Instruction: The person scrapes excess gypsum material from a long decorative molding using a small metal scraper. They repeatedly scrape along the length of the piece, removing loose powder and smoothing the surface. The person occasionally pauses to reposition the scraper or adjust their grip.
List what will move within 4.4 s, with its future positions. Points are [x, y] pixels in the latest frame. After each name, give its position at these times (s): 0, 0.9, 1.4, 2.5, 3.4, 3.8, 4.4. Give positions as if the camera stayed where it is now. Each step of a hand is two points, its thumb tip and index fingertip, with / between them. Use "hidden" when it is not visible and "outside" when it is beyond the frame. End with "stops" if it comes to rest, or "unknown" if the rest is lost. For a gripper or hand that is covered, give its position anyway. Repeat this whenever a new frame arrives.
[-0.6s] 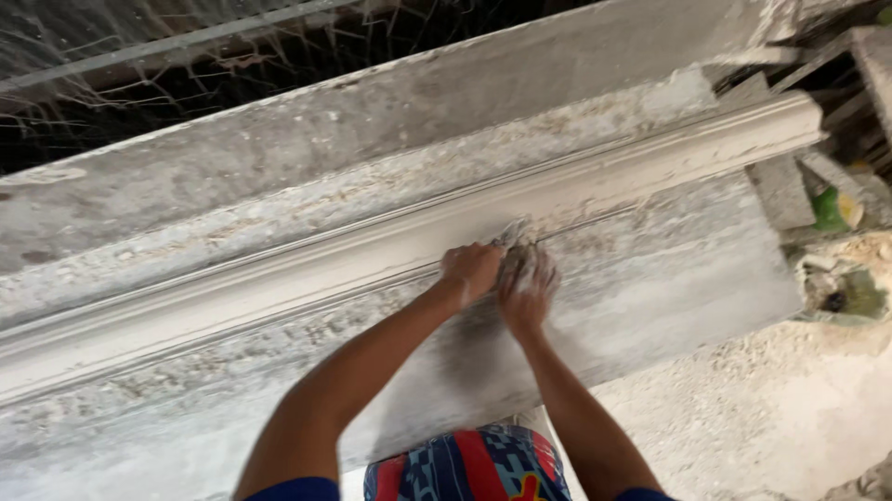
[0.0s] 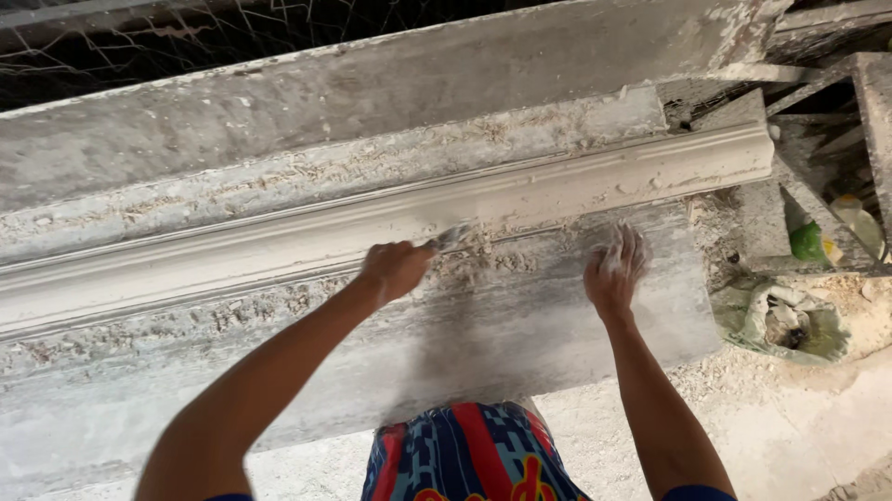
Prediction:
small metal scraper: [450, 238] [515, 228] [533, 221] [612, 214] [625, 108] [665, 107] [651, 102]
left hand: [420, 263]/[429, 259] [492, 251]/[498, 250] [511, 243]/[511, 250] [588, 238]/[595, 237] [599, 142]/[630, 130] [625, 121]/[650, 116] [627, 120]/[634, 111]
right hand: [600, 246]/[615, 221] [585, 252]/[603, 228] [585, 251]/[603, 228] [667, 266]/[687, 252] [653, 283]/[675, 264] [651, 280]/[675, 266] [658, 279]/[679, 265]

